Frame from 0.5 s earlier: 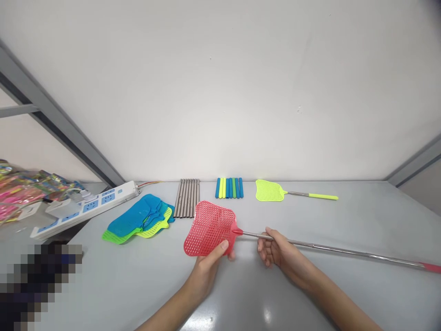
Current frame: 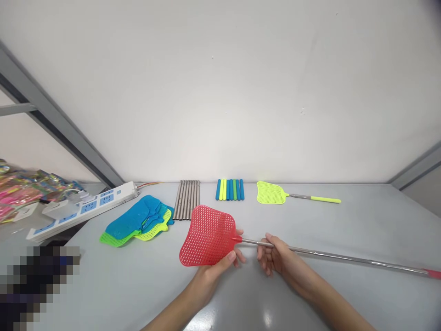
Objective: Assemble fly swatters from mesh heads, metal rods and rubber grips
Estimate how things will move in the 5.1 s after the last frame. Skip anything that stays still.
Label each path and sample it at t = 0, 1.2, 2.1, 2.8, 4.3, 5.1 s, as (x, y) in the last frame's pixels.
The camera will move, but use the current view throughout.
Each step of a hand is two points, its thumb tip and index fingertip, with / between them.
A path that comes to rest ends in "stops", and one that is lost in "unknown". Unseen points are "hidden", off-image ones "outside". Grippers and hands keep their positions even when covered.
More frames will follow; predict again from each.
red fly swatter with telescopic metal rod: (303, 251) (302, 249) (300, 252) (308, 248) (306, 244) (304, 238)
left hand: (234, 252)/(242, 236) (233, 250)/(242, 254) (231, 247)/(236, 229) (216, 232)/(223, 222) (226, 235)/(228, 245) (222, 235)/(227, 240)
right hand: (269, 233)/(261, 259) (266, 234)/(259, 258) (268, 236)/(256, 268) (269, 232)/(261, 253) (268, 236)/(266, 276) (267, 233)/(262, 254)

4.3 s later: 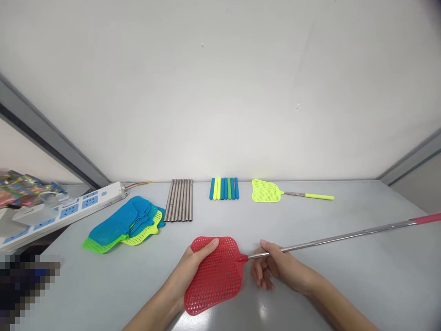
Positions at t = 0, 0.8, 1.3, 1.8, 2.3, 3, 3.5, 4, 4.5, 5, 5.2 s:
red fly swatter with telescopic metal rod: (302, 246) (300, 239) (290, 227) (293, 221) (293, 222) (298, 221) (299, 226) (294, 228) (293, 237) stops
left hand: (220, 239)/(222, 248) (216, 238)/(221, 243) (212, 232)/(219, 236) (212, 232)/(219, 234) (210, 232)/(216, 229) (216, 238)/(225, 237) (220, 245)/(231, 246) (220, 244)/(232, 239) (214, 242)/(217, 229) stops
right hand: (264, 237)/(261, 280) (263, 234)/(257, 256) (285, 216)/(280, 227) (309, 206)/(303, 214) (315, 204)/(308, 212) (314, 205)/(310, 212) (318, 206)/(315, 214) (315, 207)/(308, 215) (317, 220)/(308, 230) (319, 225)/(309, 233) (318, 226)/(308, 234)

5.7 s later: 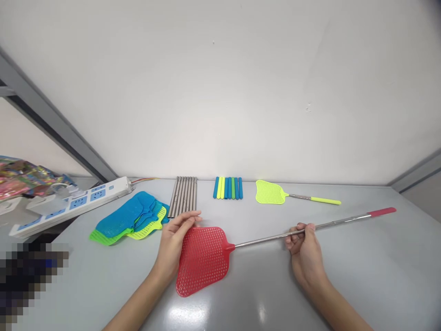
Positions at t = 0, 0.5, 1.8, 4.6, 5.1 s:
red fly swatter with telescopic metal rod: (287, 234) (277, 235) (283, 248) (411, 325) (383, 288)
left hand: (197, 220)/(200, 214) (219, 249)/(225, 239) (228, 257)/(223, 274) (335, 300)/(323, 321) (314, 275)/(301, 298)
right hand: (310, 224)/(299, 229) (298, 223)/(289, 228) (276, 240)/(270, 244) unknown

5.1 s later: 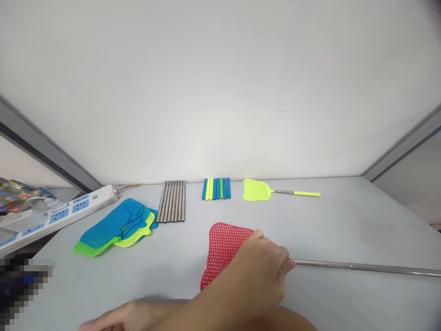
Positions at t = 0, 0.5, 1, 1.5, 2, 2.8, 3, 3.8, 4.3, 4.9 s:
red fly swatter with telescopic metal rod: (338, 265) (271, 218) (254, 230) (262, 236) (269, 239) (264, 233) (268, 232) (267, 230) stops
left hand: (287, 261)/(275, 283) (224, 229)/(220, 247) (216, 234)/(212, 248) (213, 246)/(216, 263) (216, 256)/(222, 270) (222, 246)/(223, 261) (223, 247)/(224, 258) (220, 248)/(215, 257) (217, 244)/(213, 252) (217, 242)/(214, 248)

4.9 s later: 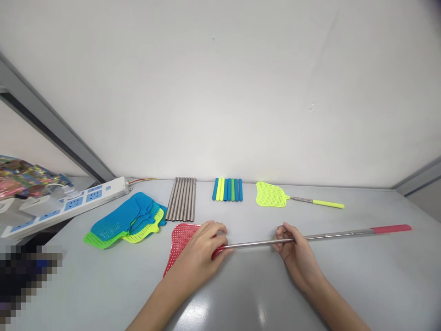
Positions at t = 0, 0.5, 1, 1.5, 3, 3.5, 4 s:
red fly swatter with telescopic metal rod: (286, 240) (286, 240) (276, 238) (286, 244) (282, 253) (282, 256) (281, 251)
left hand: (230, 249)/(226, 256) (230, 252)/(229, 258) (233, 251)/(227, 265) (240, 258)/(234, 273) (243, 261)/(233, 276) (244, 263)/(236, 281) (240, 258)/(235, 274)
right hand: (287, 224)/(282, 233) (289, 222)/(286, 230) (306, 216)/(313, 221) (322, 219)/(328, 237) (309, 229)/(312, 251) (306, 233)/(309, 255) (296, 233)/(305, 251)

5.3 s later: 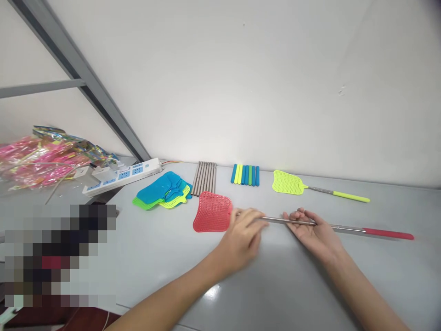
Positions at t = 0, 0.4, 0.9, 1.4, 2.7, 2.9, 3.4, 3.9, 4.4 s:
red fly swatter with telescopic metal rod: (293, 222) (286, 218) (285, 220) (296, 220) (283, 228) (284, 228) (283, 224) (259, 215) (264, 215)
left hand: (257, 230)/(271, 227) (271, 238)/(273, 227) (226, 206)/(242, 207) (232, 206)/(246, 212) (238, 219)/(259, 222) (239, 219)/(260, 222) (238, 216)/(256, 217) (237, 208)/(250, 212) (239, 204)/(252, 209)
right hand: (303, 215)/(306, 210) (305, 213)/(305, 210) (304, 214)/(305, 211) (306, 208)/(299, 205) (293, 214)/(278, 208) (293, 213)/(278, 207) (291, 212)/(274, 213) (297, 208)/(287, 211) (306, 206)/(302, 218)

